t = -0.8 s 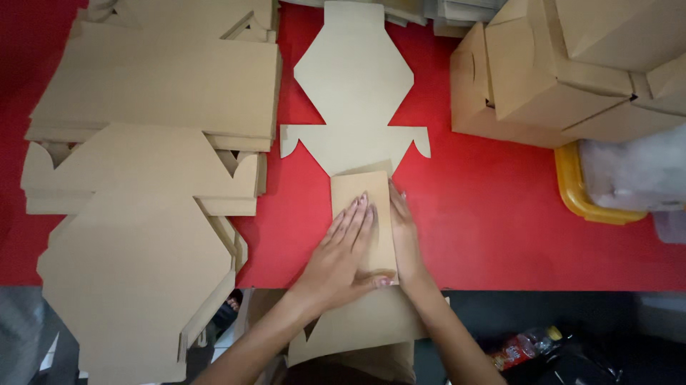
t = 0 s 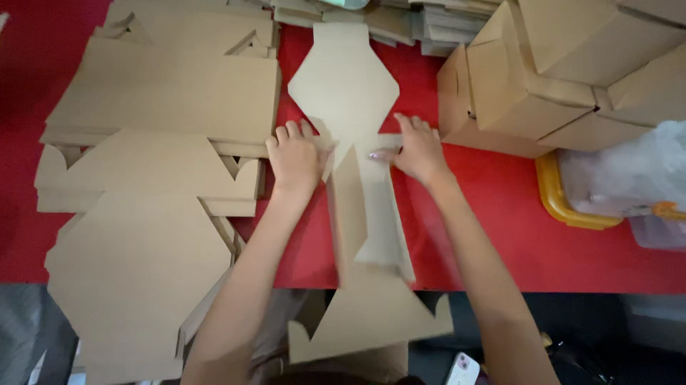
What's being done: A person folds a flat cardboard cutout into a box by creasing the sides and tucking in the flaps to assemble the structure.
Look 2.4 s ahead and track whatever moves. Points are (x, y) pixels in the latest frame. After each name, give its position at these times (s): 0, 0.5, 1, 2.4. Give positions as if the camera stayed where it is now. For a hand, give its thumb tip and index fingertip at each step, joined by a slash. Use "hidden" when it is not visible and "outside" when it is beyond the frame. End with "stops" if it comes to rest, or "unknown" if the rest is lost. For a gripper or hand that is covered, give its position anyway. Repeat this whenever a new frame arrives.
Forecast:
brown cardboard box cutout: (359, 198) (352, 211) (364, 209) (347, 204)
left hand: (332, 153)/(303, 124) (347, 151)/(312, 124) (337, 113)/(333, 111) (326, 127)/(330, 112)
right hand: (373, 156)/(395, 115) (375, 153)/(397, 147) (391, 152)/(407, 150) (357, 149)/(341, 148)

